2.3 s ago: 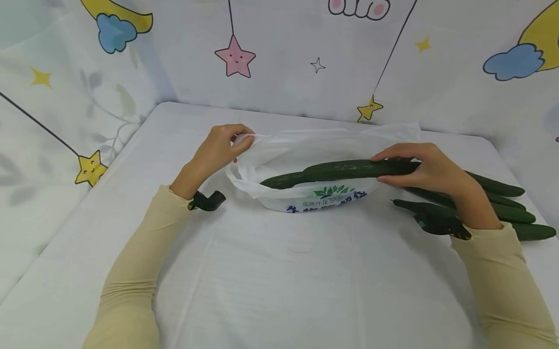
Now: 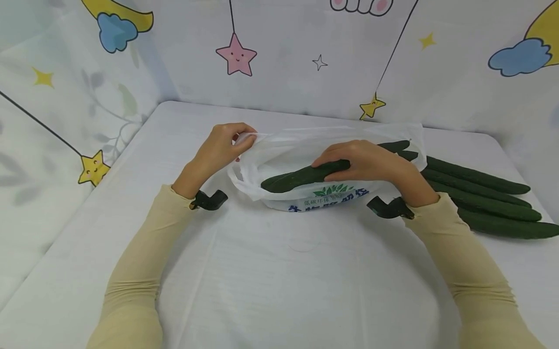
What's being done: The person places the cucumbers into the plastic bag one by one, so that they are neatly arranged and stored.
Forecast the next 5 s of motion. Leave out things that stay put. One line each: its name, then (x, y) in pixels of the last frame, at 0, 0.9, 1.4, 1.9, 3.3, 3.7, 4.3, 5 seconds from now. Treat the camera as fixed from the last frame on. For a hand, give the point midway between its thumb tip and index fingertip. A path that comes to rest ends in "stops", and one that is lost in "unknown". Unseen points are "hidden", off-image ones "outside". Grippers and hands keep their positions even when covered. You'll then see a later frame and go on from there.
dark green cucumber: (335, 168) (328, 165) (323, 168) (318, 169) (316, 179) stops
right hand: (323, 175) (315, 172) (311, 176) (311, 177) (315, 185) (316, 189) (319, 188) (331, 185)

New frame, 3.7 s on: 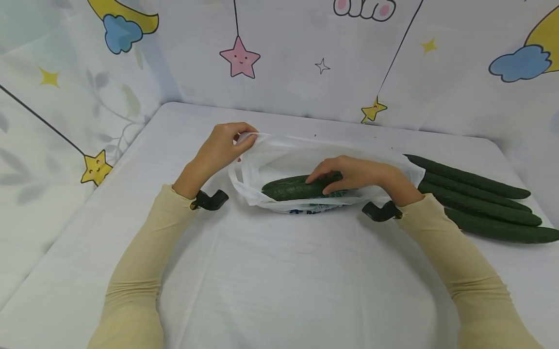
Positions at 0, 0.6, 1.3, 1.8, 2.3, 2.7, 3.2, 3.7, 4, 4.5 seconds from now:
right hand: (318, 190) (321, 190) (334, 187) (351, 182) (371, 179) (395, 174) (425, 170) (443, 169) (446, 169) (447, 174)

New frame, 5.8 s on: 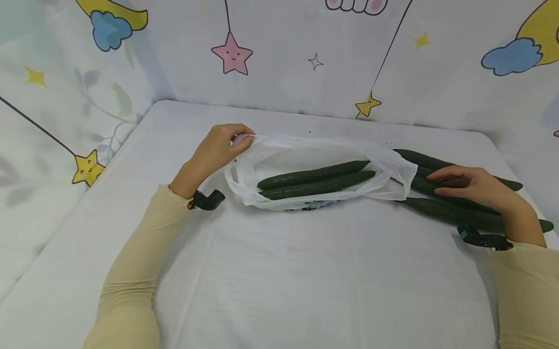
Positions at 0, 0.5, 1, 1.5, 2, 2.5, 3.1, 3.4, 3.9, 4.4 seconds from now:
dark green cucumber: (463, 200) (463, 200) (462, 197) (464, 196) (466, 193) (471, 186) (475, 181) (478, 178) (480, 173) (477, 171)
right hand: (436, 185) (436, 188) (434, 189) (438, 189) (440, 186) (441, 179) (444, 172) (447, 169) (449, 164) (446, 162)

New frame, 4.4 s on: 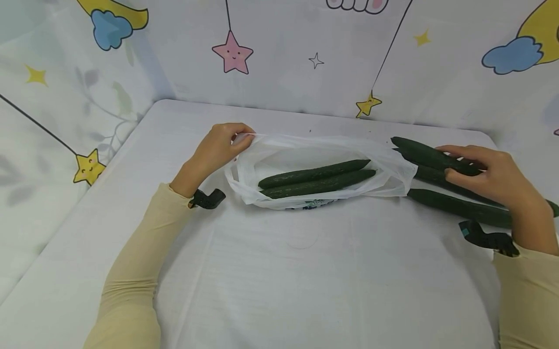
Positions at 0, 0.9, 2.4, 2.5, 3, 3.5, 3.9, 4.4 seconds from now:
dark green cucumber: (478, 170) (456, 173) (384, 190) (379, 190) (355, 194) (338, 197) (327, 197) (319, 192)
right hand: (446, 161) (426, 168) (360, 188) (355, 189) (335, 196) (320, 200) (311, 200) (306, 196)

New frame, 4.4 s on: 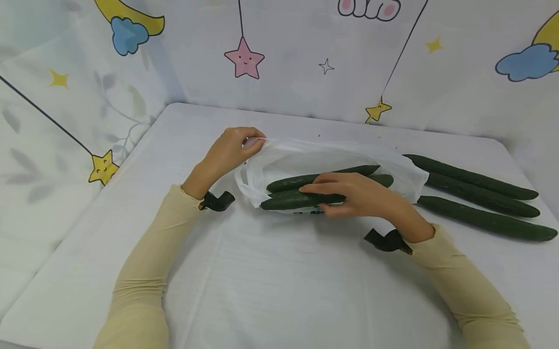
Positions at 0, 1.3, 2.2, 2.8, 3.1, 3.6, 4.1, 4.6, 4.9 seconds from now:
dark green cucumber: (328, 196) (323, 173) (316, 169) stops
right hand: (316, 199) (309, 174) (304, 171) (304, 169) (304, 169) (307, 171) (310, 173) (317, 174) (323, 172)

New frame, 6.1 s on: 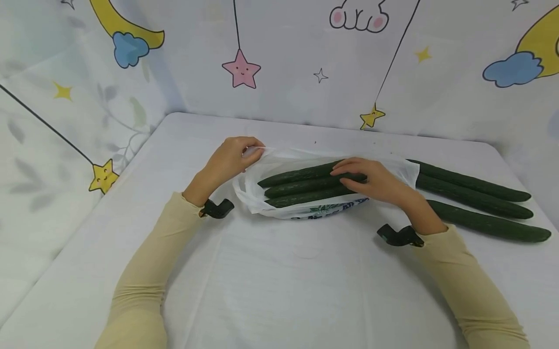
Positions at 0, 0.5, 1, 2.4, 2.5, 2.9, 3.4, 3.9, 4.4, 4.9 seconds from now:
right hand: (340, 179) (360, 173) (375, 169) (417, 167) (419, 168) (427, 166) (432, 189) (451, 197) (457, 214) (460, 218)

